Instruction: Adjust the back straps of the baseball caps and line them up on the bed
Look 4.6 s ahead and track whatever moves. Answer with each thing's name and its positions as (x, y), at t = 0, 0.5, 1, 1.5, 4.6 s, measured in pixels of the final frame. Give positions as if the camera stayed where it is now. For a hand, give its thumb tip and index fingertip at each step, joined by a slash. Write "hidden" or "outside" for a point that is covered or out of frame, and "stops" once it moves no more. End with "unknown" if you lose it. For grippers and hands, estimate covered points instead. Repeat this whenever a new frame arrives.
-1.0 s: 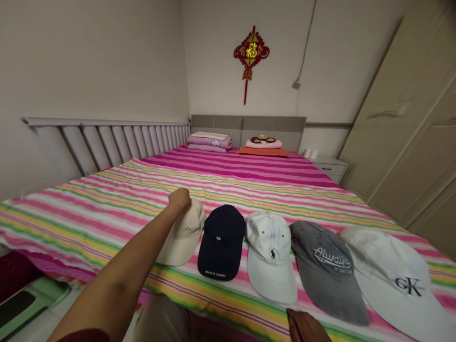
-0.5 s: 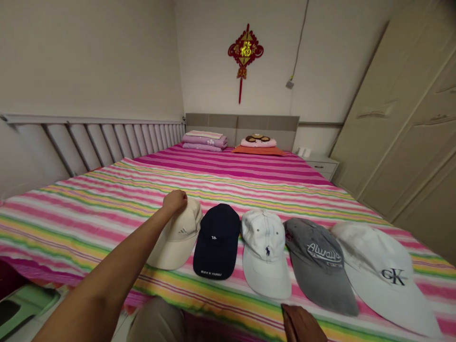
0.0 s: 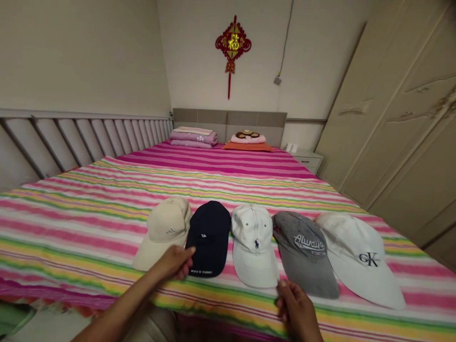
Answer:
left hand: (194, 245)/(189, 265) (195, 265)/(193, 266) (197, 263)/(193, 267) (196, 262)/(194, 271) (208, 289)/(202, 263)
right hand: (279, 279)/(279, 286) (275, 271)/(279, 286) (276, 276)/(280, 287) (277, 276)/(277, 292) (323, 313)/(334, 286)

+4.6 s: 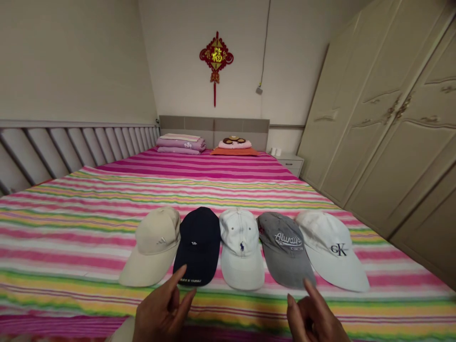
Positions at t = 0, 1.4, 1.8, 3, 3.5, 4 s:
beige baseball cap: (154, 244) (158, 244) (158, 265) (247, 326) (250, 326) (242, 326)
left hand: (190, 293)/(185, 268) (160, 220)/(149, 219) (149, 260)/(134, 243) (232, 279)/(239, 273) (244, 283)/(246, 285) (216, 264)/(212, 275)

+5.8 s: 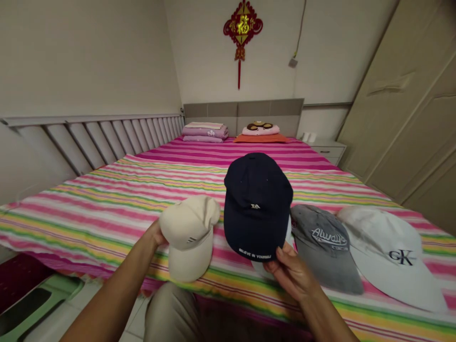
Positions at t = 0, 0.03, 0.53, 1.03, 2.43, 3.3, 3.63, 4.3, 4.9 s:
beige baseball cap: (190, 235) (192, 235) (221, 225) stops
navy baseball cap: (257, 205) (260, 208) (242, 257) (275, 315) (213, 300) (193, 238) (201, 251) stops
white cap with polo logo: (286, 237) (286, 237) (286, 237) (286, 237) (286, 237) (286, 237) (274, 236) (278, 304) outside
left hand: (176, 209)/(179, 212) (178, 210)/(179, 211) (214, 223)/(222, 229) (247, 268)/(254, 256) (185, 223)/(192, 213) (194, 235)/(191, 214) (240, 264)/(240, 250) (244, 239)/(247, 235) (279, 272)/(280, 270)
right hand: (272, 250)/(268, 240) (275, 253)/(270, 243) (270, 321)/(260, 307) (290, 273)/(277, 276) (251, 263)/(245, 259) (282, 284)/(282, 294) (285, 265)/(290, 270) unknown

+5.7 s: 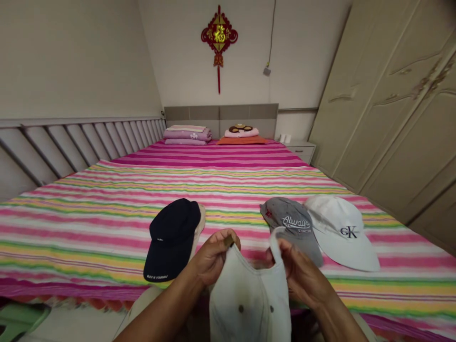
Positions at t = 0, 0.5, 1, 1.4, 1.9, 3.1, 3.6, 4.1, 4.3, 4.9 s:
white cap with polo logo: (249, 296) (238, 294) (157, 235) (163, 236) (168, 241) (172, 227) stops
gray Always cap: (294, 226) (294, 226) (294, 226) (294, 226) (294, 226) (289, 228) (279, 227) (241, 283) (247, 289) (240, 295)
left hand: (233, 240)/(233, 244) (212, 267)/(216, 265) (153, 206)/(158, 203) (156, 212)/(158, 207) (156, 213)/(157, 213) unknown
right hand: (286, 251)/(281, 255) (271, 254)/(269, 258) (201, 192)/(195, 196) (198, 208)/(196, 210) unknown

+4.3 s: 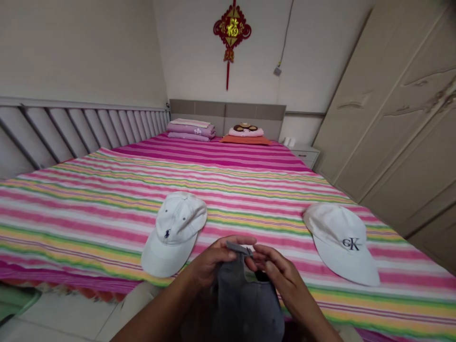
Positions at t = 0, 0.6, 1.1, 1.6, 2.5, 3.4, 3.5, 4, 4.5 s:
gray Always cap: (247, 299) (241, 306) (240, 312) (245, 316) (246, 315) (218, 302) (192, 302) (174, 229) (175, 232)
left hand: (239, 259)/(253, 243) (244, 268)/(241, 266) (244, 266)/(239, 265) (247, 266)/(245, 271) (246, 267)/(242, 272) (189, 241)/(189, 245) (167, 236)/(168, 237) (173, 179)/(170, 177) (162, 200)/(162, 198)
right hand: (265, 260)/(256, 254) (253, 269)/(240, 255) (254, 272)/(244, 265) (256, 258)/(252, 266) (254, 263)/(250, 254) (252, 269)/(249, 272) (227, 277)/(231, 275) (208, 190)/(204, 193) (207, 208)/(203, 211)

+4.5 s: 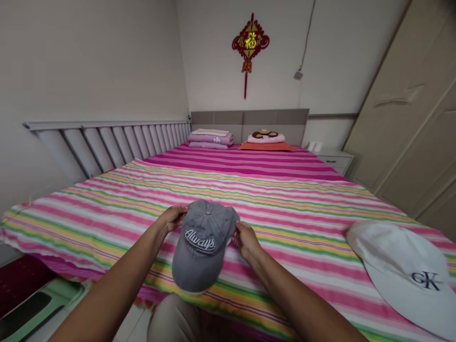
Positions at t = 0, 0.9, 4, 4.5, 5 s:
white CK cap: (406, 275) (406, 275) (306, 341) outside outside
left hand: (191, 210)/(190, 208) (192, 209)/(193, 202) (265, 274)/(268, 271) (295, 300)/(294, 293) (299, 309)/(287, 304)

